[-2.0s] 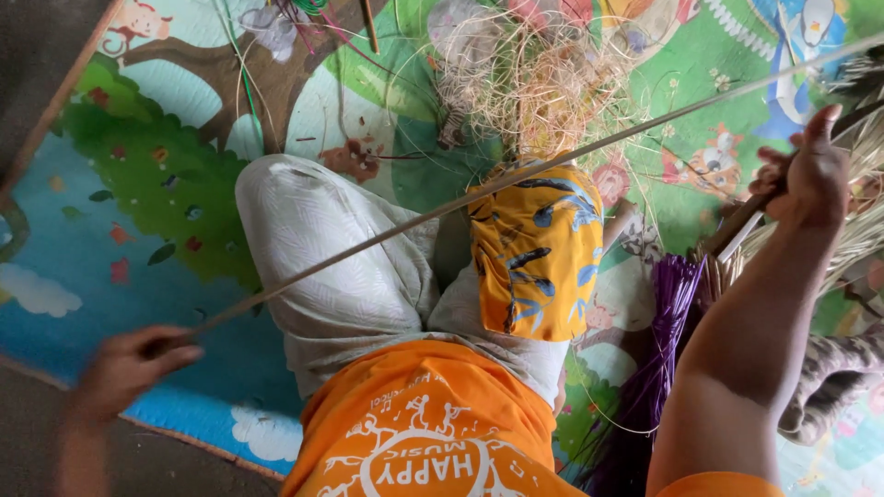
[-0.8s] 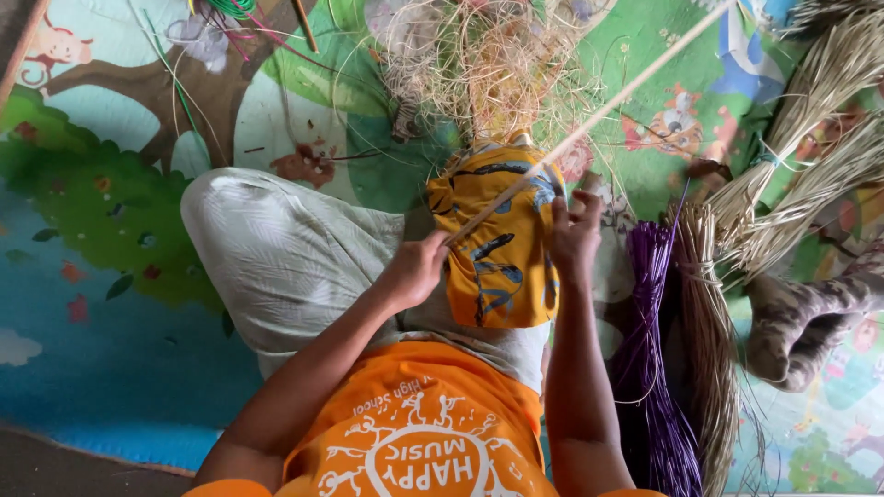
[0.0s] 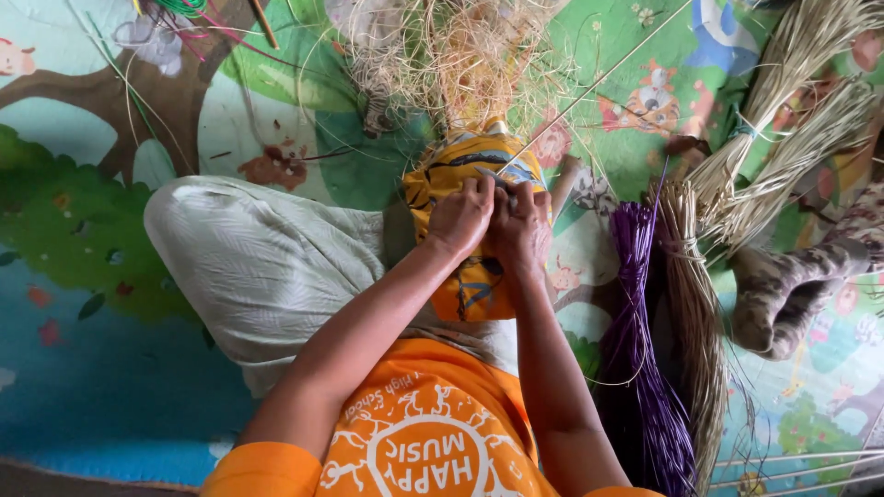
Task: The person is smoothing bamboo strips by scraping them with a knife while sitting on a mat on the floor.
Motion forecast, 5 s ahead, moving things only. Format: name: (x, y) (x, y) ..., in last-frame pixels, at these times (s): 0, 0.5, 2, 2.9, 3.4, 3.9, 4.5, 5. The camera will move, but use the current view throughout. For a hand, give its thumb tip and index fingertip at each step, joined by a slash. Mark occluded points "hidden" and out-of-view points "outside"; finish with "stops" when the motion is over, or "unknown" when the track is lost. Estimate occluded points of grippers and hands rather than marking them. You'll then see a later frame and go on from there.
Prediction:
long thin bamboo strip: (532, 142) (528, 147) (509, 171) (533, 147) (521, 166) (525, 164) (532, 152) (512, 173)
left hand: (478, 196)/(480, 186) (468, 208)/(474, 191) (376, 346)/(368, 315) (456, 228)/(463, 216) (403, 304)/(416, 285) (464, 253)/(454, 238) (454, 237)/(463, 222) (400, 304)/(409, 288)

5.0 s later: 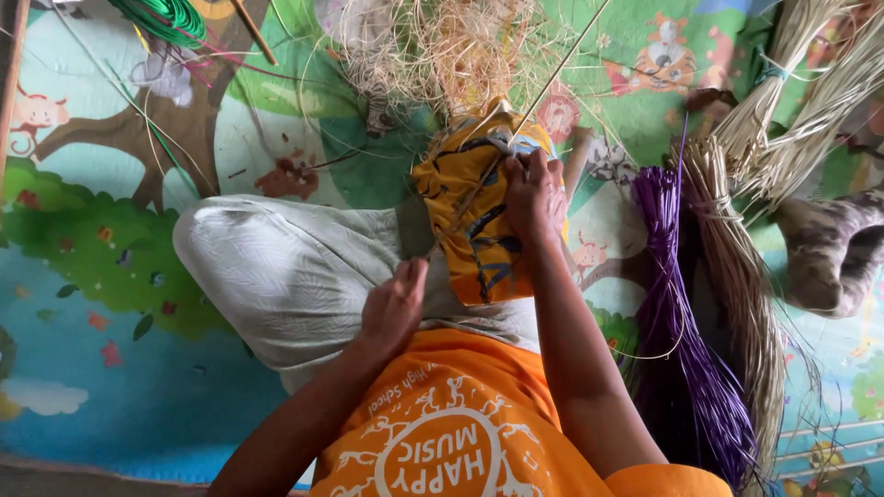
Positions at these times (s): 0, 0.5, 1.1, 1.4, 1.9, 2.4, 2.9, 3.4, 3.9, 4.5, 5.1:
long thin bamboo strip: (508, 144) (496, 159) (521, 126) (520, 135) (510, 147) (495, 164) (475, 195) (494, 172) (498, 171) (456, 219) (408, 276)
curved knife with wooden handle: (518, 160) (522, 162) (513, 168) (513, 164) (519, 160) (524, 157) (523, 161) (524, 160) (531, 159) (531, 155) (530, 146)
left hand: (411, 286)/(418, 270) (409, 303)/(397, 276) (488, 167)/(483, 172) (482, 177)/(476, 186) (477, 187)/(471, 199) (430, 255)/(426, 263) (362, 375)/(364, 367) (467, 208)/(472, 212) (473, 199)/(475, 194) (398, 284)/(410, 275) (297, 409)/(305, 380)
right hand: (509, 160)/(520, 166) (512, 158)/(524, 166) (501, 171)/(514, 168) (503, 168)/(516, 170) (510, 162)/(522, 167) (511, 159)/(522, 164) (513, 160)/(523, 162) (514, 160)/(525, 165) (519, 160)/(527, 162) (522, 156)/(528, 156) (528, 151)/(531, 154)

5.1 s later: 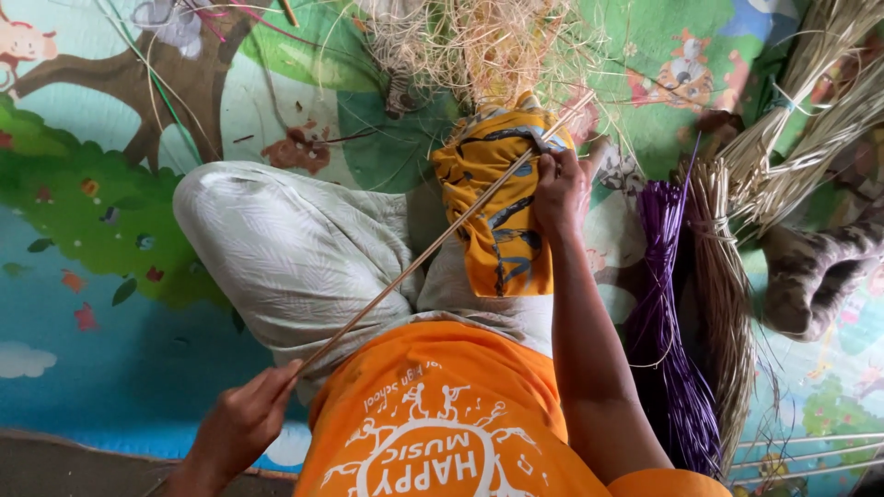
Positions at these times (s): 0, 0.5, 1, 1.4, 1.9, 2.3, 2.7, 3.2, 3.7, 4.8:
long thin bamboo strip: (414, 266) (374, 299) (394, 312) (404, 300) (373, 289) (371, 286) (394, 275) (380, 203) (395, 228) (442, 211)
curved knife with wooden handle: (550, 150) (574, 149) (610, 178) (632, 172) (628, 161) (730, 141) (764, 123) (473, 234) (631, 132) (564, 229)
left hand: (287, 393)/(298, 364) (235, 438)/(241, 417) (240, 421)/(254, 411) (236, 400)/(254, 406) (232, 379)/(243, 388) (203, 377)/(202, 380) (191, 379)/(196, 390) (375, 215)/(355, 232) (315, 280)/(308, 303) (392, 268)/(390, 249)
right hand: (548, 155)/(549, 159) (583, 141)/(579, 152) (651, 127)/(600, 119) (664, 139)/(669, 113) (628, 131)/(642, 106) (751, 83)/(777, 66) (813, 51)/(809, 57) (467, 176)/(455, 174) (638, 78)/(640, 79) (562, 205)/(559, 205)

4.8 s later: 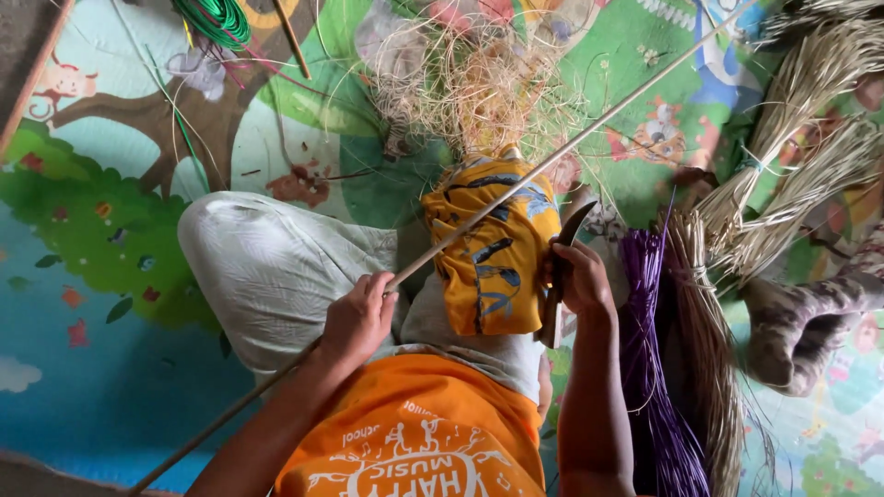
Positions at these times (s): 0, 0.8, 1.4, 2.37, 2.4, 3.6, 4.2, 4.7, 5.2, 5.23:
long thin bamboo strip: (442, 246) (505, 212) (527, 185) (529, 184) (529, 184) (505, 207) (530, 180) stops
curved knife with wooden handle: (559, 265) (539, 211) (519, 223) (525, 216) stops
left hand: (393, 299)/(392, 281) (462, 256)/(461, 259) (479, 234)/(484, 217) (463, 251)/(474, 232) (461, 254)/(472, 235) (379, 345)/(379, 336) (478, 232)/(476, 214) (482, 224)/(478, 217) stops
right hand: (556, 242)/(554, 242) (526, 211)/(538, 214) (506, 216)/(521, 224) (515, 208)/(527, 219) (514, 208)/(527, 219) (518, 208)/(529, 217) (513, 212)/(528, 221) stops

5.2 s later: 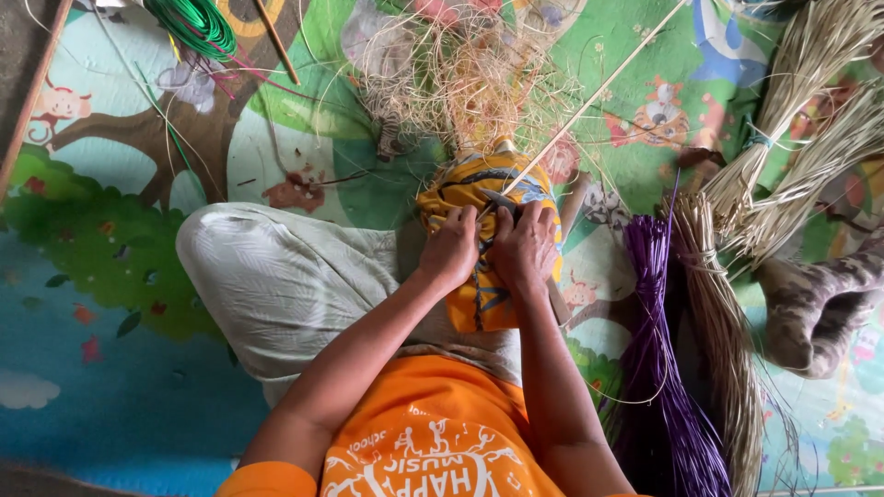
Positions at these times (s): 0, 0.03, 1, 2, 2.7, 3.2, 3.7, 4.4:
long thin bamboo strip: (524, 175) (524, 175) (523, 175) (524, 176) (515, 188) (508, 190) (509, 187) (539, 153)
left hand: (475, 224)/(472, 223) (475, 224)/(472, 223) (475, 224)/(472, 225) (475, 230)/(480, 222) (445, 260)/(455, 250) (399, 305)/(412, 295) (405, 288)/(401, 287) (402, 284)/(399, 278)

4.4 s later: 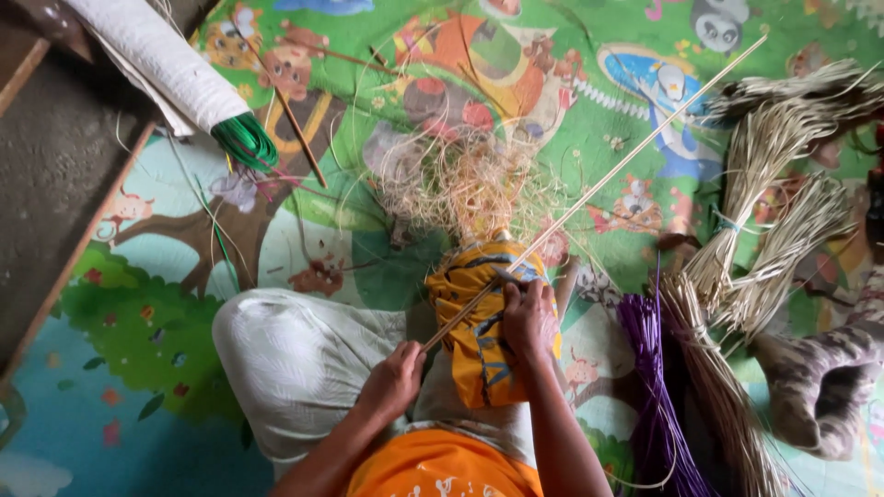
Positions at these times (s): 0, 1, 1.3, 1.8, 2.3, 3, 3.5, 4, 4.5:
long thin bamboo strip: (539, 243) (550, 229) (552, 225) (560, 222) stops

